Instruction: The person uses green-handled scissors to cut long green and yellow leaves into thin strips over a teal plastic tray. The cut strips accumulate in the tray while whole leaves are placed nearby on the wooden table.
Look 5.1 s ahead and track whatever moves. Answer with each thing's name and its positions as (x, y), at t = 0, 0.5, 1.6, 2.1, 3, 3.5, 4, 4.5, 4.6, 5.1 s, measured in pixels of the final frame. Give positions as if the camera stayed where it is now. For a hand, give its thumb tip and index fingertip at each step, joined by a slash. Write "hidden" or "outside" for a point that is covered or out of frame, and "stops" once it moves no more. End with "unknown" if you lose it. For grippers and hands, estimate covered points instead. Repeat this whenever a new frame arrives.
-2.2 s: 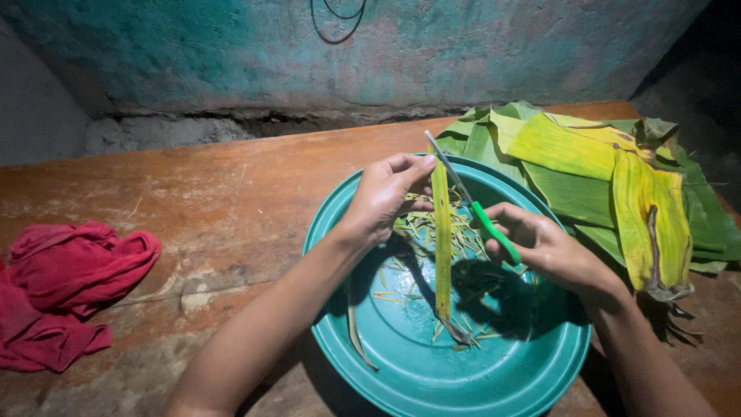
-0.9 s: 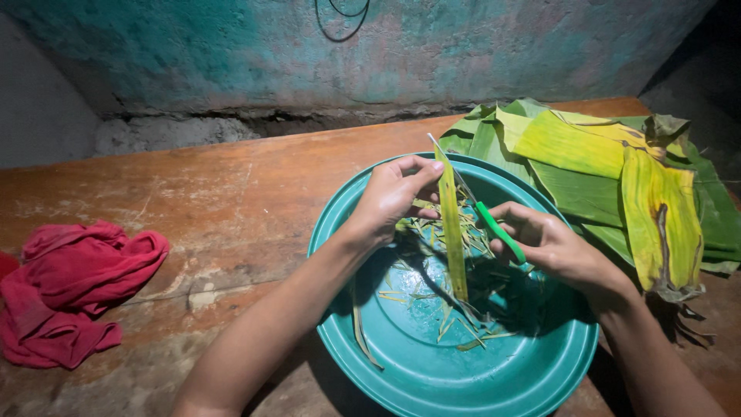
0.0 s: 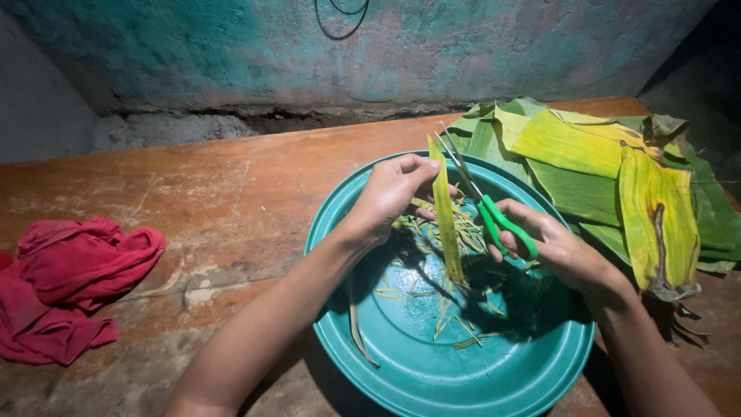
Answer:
yellow-green leaf strip: (446, 220) (443, 218) (440, 219) (438, 217) (434, 214) (441, 204) (436, 210) (432, 210) (429, 206) (441, 200)
left hand: (435, 162)/(444, 174) (433, 158)/(441, 169) (441, 167)/(449, 175) (437, 163)/(445, 170) (430, 147)/(441, 168) (444, 169)/(451, 184) (442, 163)/(449, 183) stops
right hand: (503, 239)/(480, 226) (498, 238)/(479, 228) (494, 240)/(483, 225) (488, 248)/(475, 226) (494, 252)/(477, 228) (489, 243)/(475, 227) (489, 252)/(477, 231) (497, 250)/(479, 230) (494, 246)/(479, 227) (494, 244)/(480, 225)

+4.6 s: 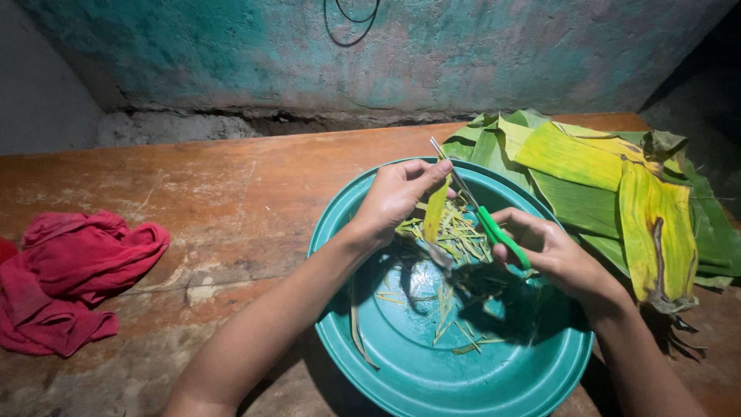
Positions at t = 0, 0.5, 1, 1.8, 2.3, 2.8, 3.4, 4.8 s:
yellow-green leaf strip: (434, 211) (446, 205) (445, 201) (447, 192) (448, 188) (447, 190) (450, 177) (456, 177)

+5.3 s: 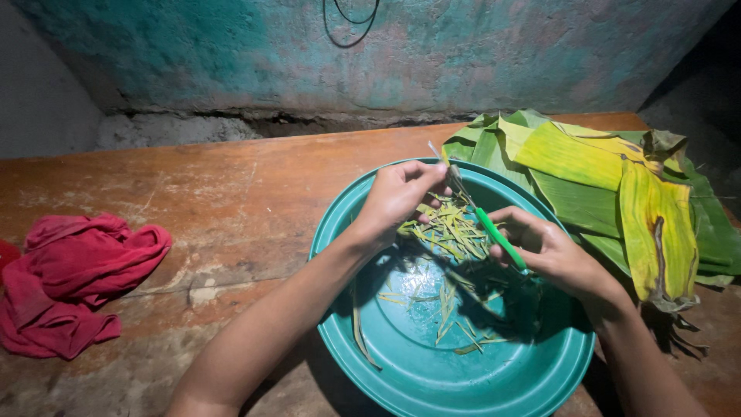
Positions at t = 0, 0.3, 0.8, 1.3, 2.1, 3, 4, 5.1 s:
pale brownish leaf strip: (355, 316) (355, 316) (355, 316) (355, 316) (355, 316) (355, 316) (355, 316) (413, 265)
left hand: (443, 166)/(448, 181) (447, 178)/(451, 188) (444, 176)/(453, 186) (446, 175)/(454, 184) (441, 173)/(442, 180) (446, 174)/(445, 180) (439, 209)/(429, 207) (448, 171)/(452, 176)
right hand: (495, 254)/(479, 228) (492, 251)/(485, 227) (507, 248)/(492, 238) (501, 247)/(486, 232) (503, 250)/(488, 228) (506, 250)/(489, 231) (504, 240)/(490, 224) (510, 240)/(492, 233)

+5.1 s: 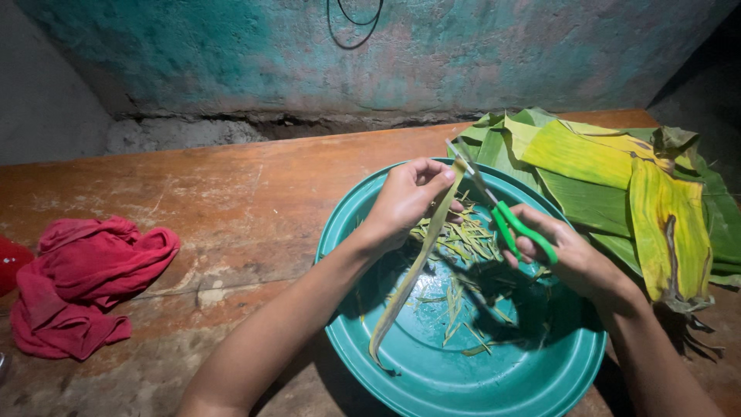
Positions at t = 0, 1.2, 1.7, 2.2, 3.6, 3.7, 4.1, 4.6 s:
pale brownish leaf strip: (417, 266) (454, 272) (458, 269) (459, 272) (459, 266) (459, 266) (462, 267) (463, 259)
right hand: (515, 241)/(497, 234) (511, 249)/(495, 227) (511, 240)/(499, 236) (509, 252)/(495, 230) stops

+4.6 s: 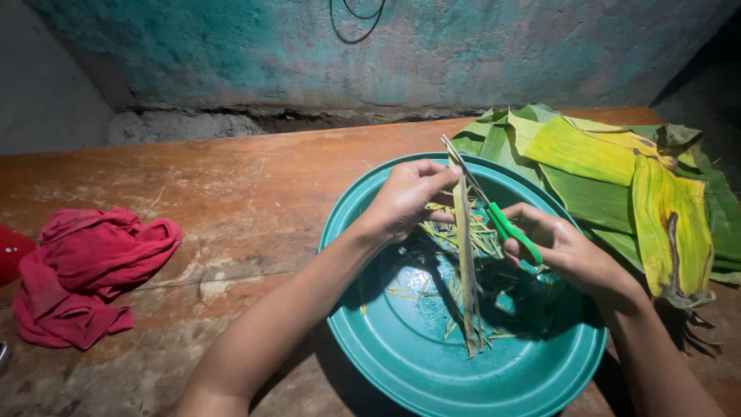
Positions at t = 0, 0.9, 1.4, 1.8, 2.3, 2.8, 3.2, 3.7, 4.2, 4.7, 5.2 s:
pale brownish leaf strip: (465, 255) (461, 244) (453, 244) (459, 241) (457, 242) (466, 235) (464, 236) (472, 221) (460, 225) (462, 224) (457, 229)
left hand: (455, 170)/(460, 179) (450, 166)/(454, 173) (446, 165)/(437, 160) (454, 174)/(453, 179) (452, 170)/(452, 172) (452, 168)/(453, 173) (445, 163)/(449, 167) (460, 176)/(460, 187) (455, 175)/(456, 183) (456, 172)/(456, 181) (452, 168)/(452, 177)

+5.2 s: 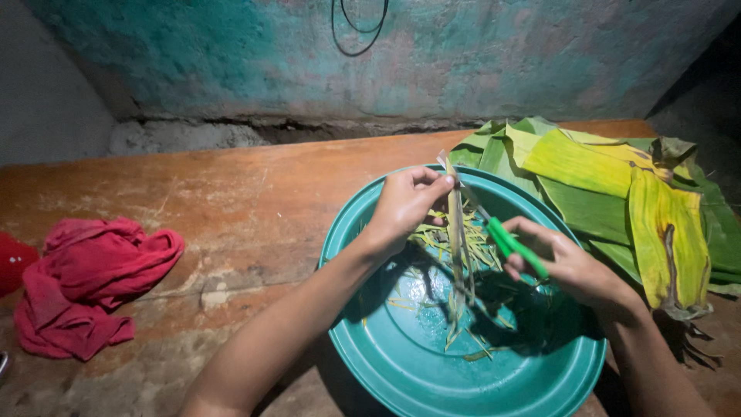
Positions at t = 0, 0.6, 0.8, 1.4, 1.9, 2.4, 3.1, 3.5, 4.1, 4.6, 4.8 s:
pale brownish leaf strip: (456, 237) (458, 221) (454, 221) (454, 215) (462, 210) (459, 205) (446, 208) (452, 204) (452, 200) (448, 201) (445, 194)
left hand: (451, 178)/(451, 187) (458, 191)/(463, 206) (454, 184)/(460, 201) (455, 183)/(461, 198) (464, 197)/(471, 212) (461, 190)/(470, 206) (449, 180)/(459, 199) (458, 190)/(465, 213) (459, 191)/(465, 215) (455, 187)/(459, 208) (454, 186)/(459, 208)

